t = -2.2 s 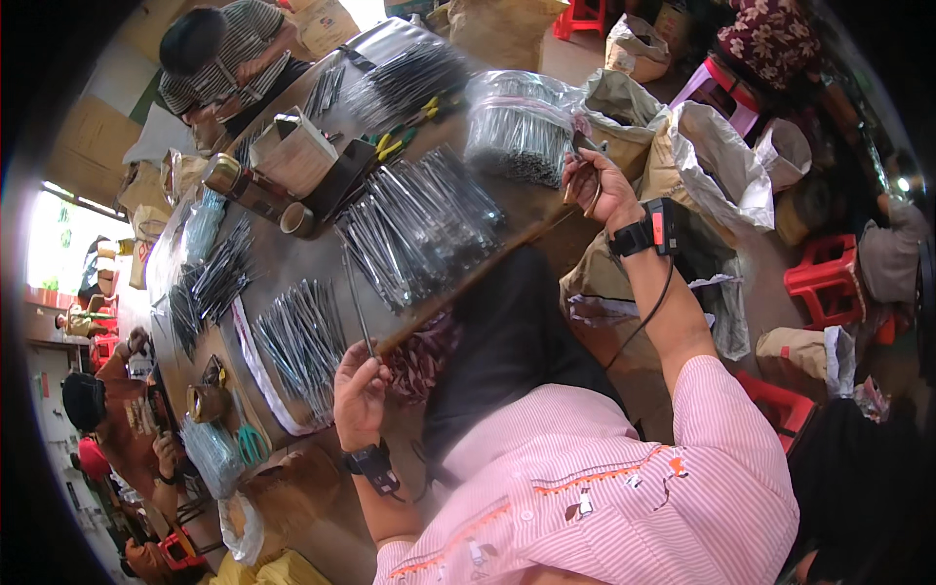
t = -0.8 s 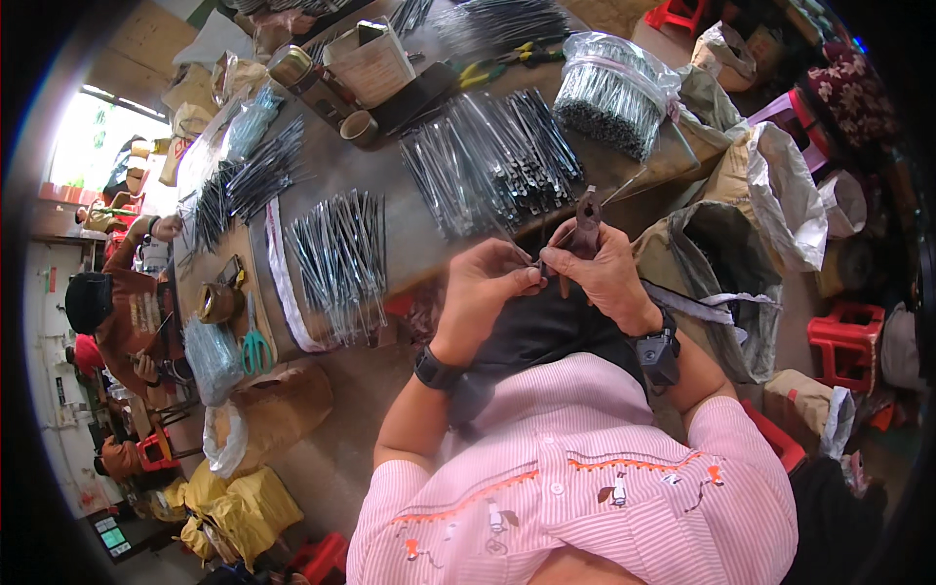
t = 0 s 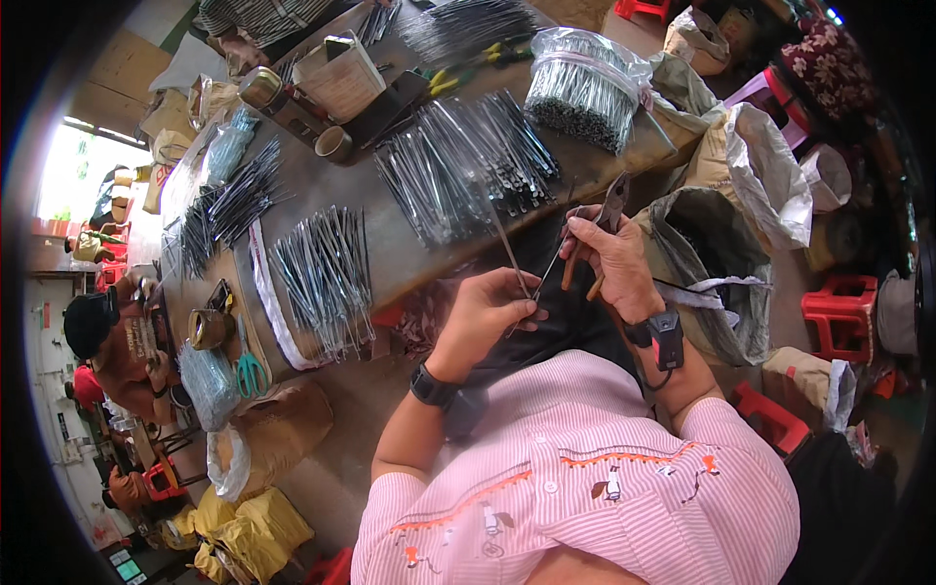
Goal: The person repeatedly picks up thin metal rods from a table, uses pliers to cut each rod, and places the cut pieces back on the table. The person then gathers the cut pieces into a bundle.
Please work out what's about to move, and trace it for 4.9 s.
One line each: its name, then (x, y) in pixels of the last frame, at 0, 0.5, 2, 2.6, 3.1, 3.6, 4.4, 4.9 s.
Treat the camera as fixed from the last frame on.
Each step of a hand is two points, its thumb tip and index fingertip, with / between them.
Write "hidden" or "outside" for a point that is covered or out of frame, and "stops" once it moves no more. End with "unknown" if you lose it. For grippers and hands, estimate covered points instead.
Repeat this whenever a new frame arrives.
brown-handled pliers: (605, 224) (603, 231) (592, 245) (557, 266) (555, 263) (544, 243) (573, 238) (630, 197)
flat grooved metal rod: (505, 243) (514, 247) (585, 300) (584, 293) (569, 246) (360, 231) hidden hidden
thin metal rod: (557, 246) (562, 251) (546, 236) (540, 232) (529, 231) (355, 236) hidden hidden
left hand: (535, 304)/(539, 284) (540, 305)/(545, 286) (518, 275)/(524, 261) (514, 280)/(518, 266) (509, 278)/(504, 255) (362, 279)/(355, 273) (418, 241)/(399, 232) (392, 243)/(382, 232)
right hand: (577, 223)/(571, 217) (578, 229)/(572, 223) (591, 296)/(565, 273) (582, 286)/(566, 264) (572, 283)/(567, 271) (558, 277)/(535, 253) (583, 274)/(552, 253) (628, 209)/(612, 203)

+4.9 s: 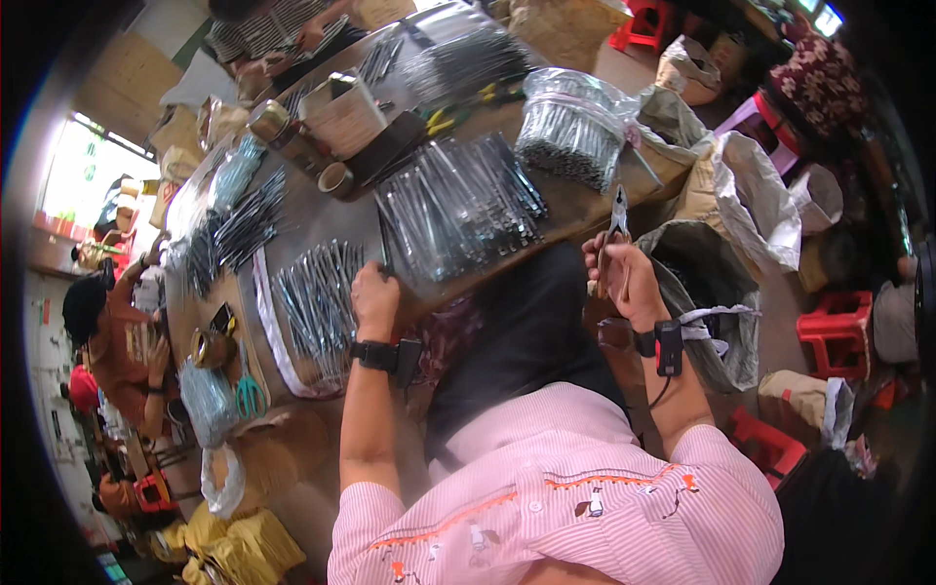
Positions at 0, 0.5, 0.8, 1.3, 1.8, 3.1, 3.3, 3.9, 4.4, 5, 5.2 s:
brown-handled pliers: (614, 234) (633, 193) (627, 202) (631, 203) (568, 248) (554, 262) (550, 261) (577, 288) (553, 294) (544, 295) (545, 292)
flat grooved metal rod: (382, 238) (379, 261) (390, 263) (416, 284) (485, 281) (496, 254) (486, 283) (553, 327) (569, 346) (569, 331) (570, 328)
thin metal rod: hidden hidden hidden (618, 180) (535, 272) (526, 285) (524, 285) (530, 262) (534, 258) (525, 259) (526, 259)
left hand: (390, 278)/(380, 267) (384, 300)/(381, 296) (397, 309)/(392, 302) (420, 334)/(412, 320) (504, 322)/(498, 308) (509, 321)/(513, 309) (495, 302)/(502, 308) (505, 305)/(511, 287) (500, 301)/(508, 280) stops
right hand: (612, 246)/(597, 240) (612, 195)/(612, 199) (609, 192)/(605, 198) (620, 181)/(616, 185) (541, 259)/(546, 250) (527, 274)/(527, 267) (523, 276)/(526, 270) (581, 273)/(563, 286) (568, 332)/(540, 275) (556, 321)/(545, 299) (560, 315)/(551, 298)

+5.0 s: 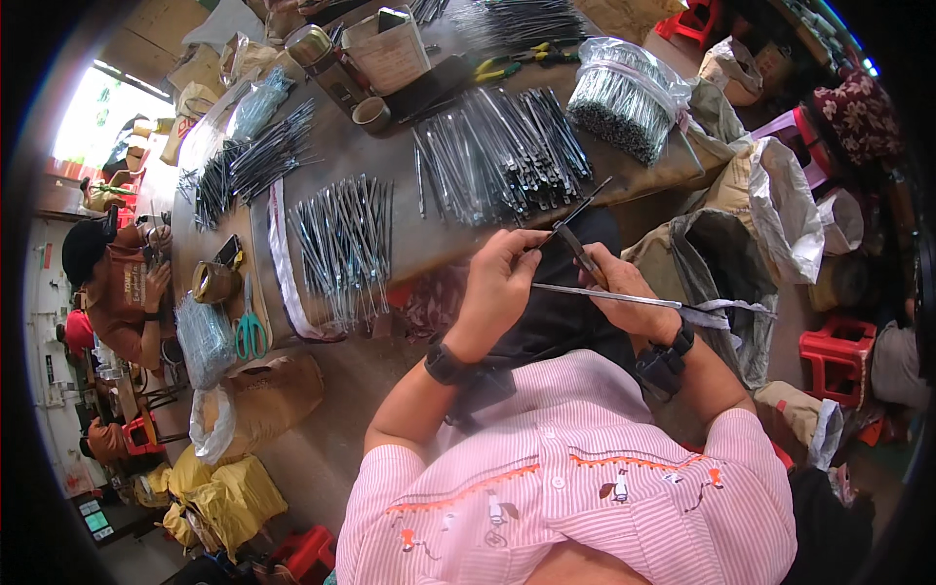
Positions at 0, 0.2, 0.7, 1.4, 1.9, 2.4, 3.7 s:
brown-handled pliers: (582, 256) (583, 254) (585, 253) (590, 238) (629, 230) (685, 157) (635, 197)
flat grooved metal rod: (607, 295) (608, 293) (567, 220) hidden hidden hidden hidden
thin metal rod: (572, 215) (572, 216) (551, 224) hidden hidden hidden hidden
left hand: (534, 252)/(544, 236) (535, 255)/(545, 239) (520, 261)/(518, 240) (344, 264)/(329, 263) (421, 207)/(410, 200) (404, 242)/(406, 231) (499, 274)/(499, 261)
right hand: (590, 285)/(583, 261) (595, 279)/(588, 261) (592, 276)/(581, 255) (594, 279)/(572, 242) (628, 251)/(615, 244) (664, 158)/(664, 167) (612, 204)/(614, 199)

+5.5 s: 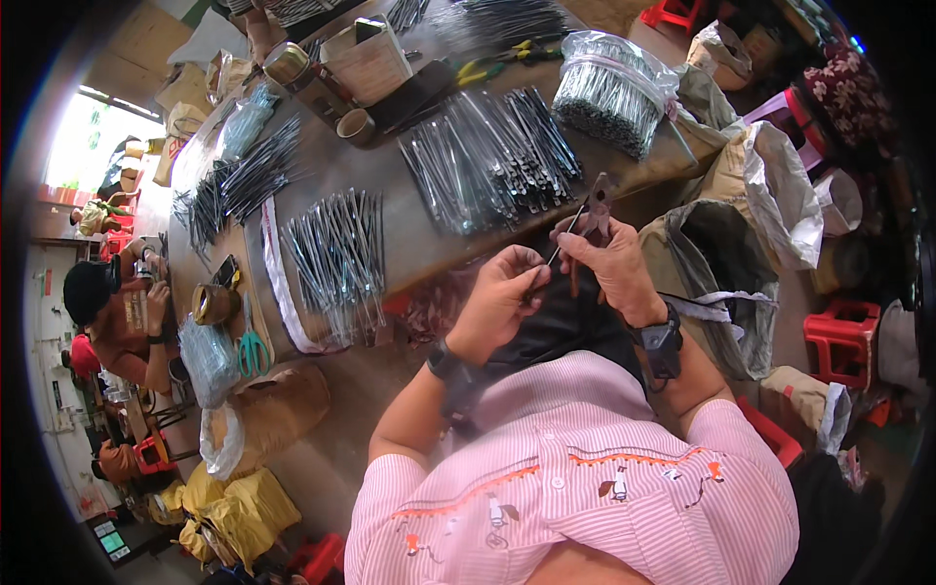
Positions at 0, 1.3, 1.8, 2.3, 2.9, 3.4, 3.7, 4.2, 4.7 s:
brown-handled pliers: (594, 224) (575, 264) (574, 260) (563, 246) (590, 238) (661, 189) (667, 143) (666, 137) (662, 136)
flat grooved metal rod: hidden (601, 277) (596, 253) hidden hidden hidden hidden hidden hidden
flat grooved metal rod: hidden hidden hidden hidden hidden (409, 200) (406, 201) (416, 199) (428, 214)
left hand: (544, 262)/(543, 262) (529, 262)/(538, 249) (533, 265)/(533, 246) (398, 260)/(393, 245) (415, 231)/(400, 229) (416, 233)/(411, 230) (407, 239)/(409, 236) (415, 243)/(415, 237) (424, 248)/(428, 242)
right hand: (570, 238)/(563, 235) (594, 297)/(575, 270) (593, 282)/(586, 269) (577, 277)/(558, 251) (592, 276)/(573, 257) (661, 184)/(649, 177) (645, 145)/(646, 157) (646, 140)/(648, 150) (643, 138)/(642, 148)

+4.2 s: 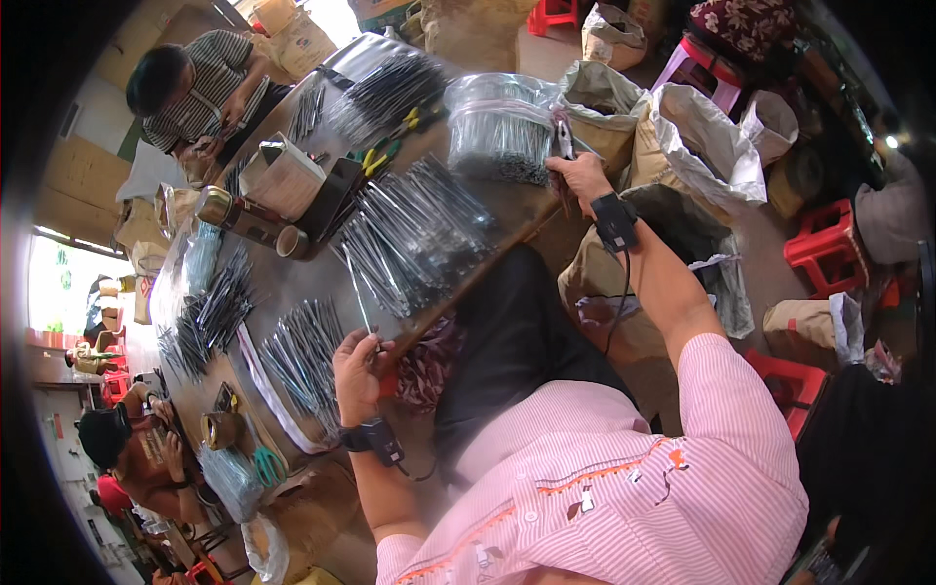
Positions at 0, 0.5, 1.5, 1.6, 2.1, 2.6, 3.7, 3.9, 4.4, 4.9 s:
brown-handled pliers: (565, 149) (563, 149) (582, 184) (582, 189) (584, 184) (588, 191) (531, 233) (518, 247) (515, 253) (517, 244)
flat grooved metal rod: (358, 295) (373, 306) (370, 325) (373, 330) (374, 333) (374, 336) (445, 308) (435, 308) (415, 315) (433, 319)
thin metal rod: hidden hidden hidden hidden (558, 167) (570, 171) (507, 266) (492, 278) (493, 273) (483, 284)
left hand: (370, 335)/(370, 329) (378, 337)/(381, 331) (384, 377)/(384, 367) (386, 380)/(388, 369) (389, 388)/(390, 374) (390, 389)/(391, 375) (474, 348)/(467, 335) (469, 338)/(460, 327) (457, 336)/(445, 328) (467, 344)/(460, 327)
right hand: (547, 161)/(553, 169) (546, 158)/(549, 168) (561, 178)/(561, 184) (559, 187)/(562, 190) (562, 182)/(563, 188) (580, 180)/(576, 185) (507, 255)/(510, 243) (489, 274)/(496, 259) (480, 278)/(488, 272) (488, 265)/(482, 253)

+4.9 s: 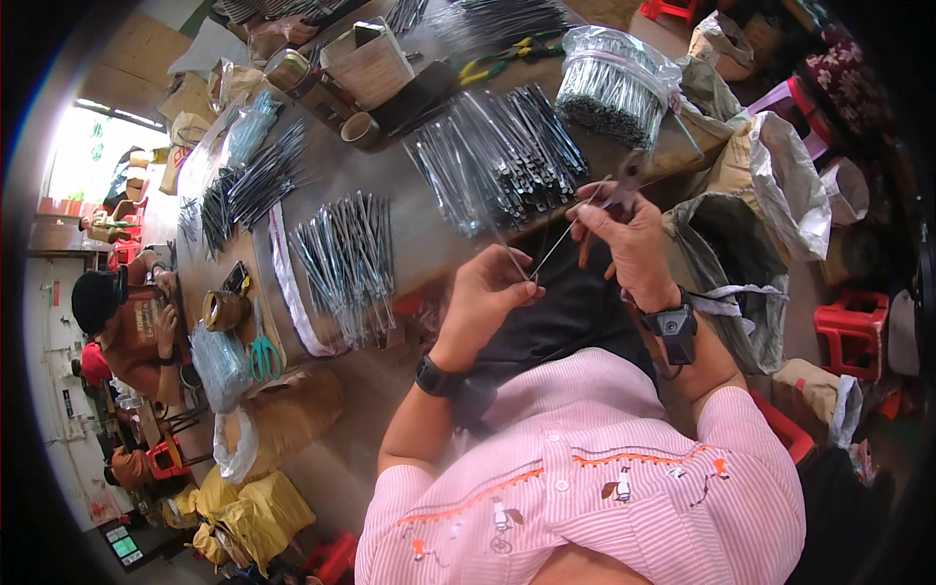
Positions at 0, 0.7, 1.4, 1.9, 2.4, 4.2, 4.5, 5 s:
brown-handled pliers: (619, 199) (588, 222) (608, 260) (587, 263) (579, 256) (674, 196) (668, 175) (684, 163)
flat grooved metal rod: (505, 246) (558, 273) (612, 303) (612, 295) (554, 249) hidden hidden hidden
flat grooved metal rod: hidden hidden hidden hidden hidden hidden (415, 187) (392, 197)
left hand: (533, 283)/(529, 263) (539, 261)/(540, 268) (546, 273)/(553, 253) (542, 269)/(550, 251) (534, 274)/(523, 248) (417, 210)/(422, 212) (410, 211)/(413, 207) (404, 259)/(401, 243)
right hand: (584, 209)/(579, 196) (558, 239)/(559, 236) (608, 307)/(585, 273) (605, 287)/(581, 248) (599, 280)/(589, 265) (680, 197)/(661, 195) (655, 176)/(650, 174) (673, 151)/(665, 160)

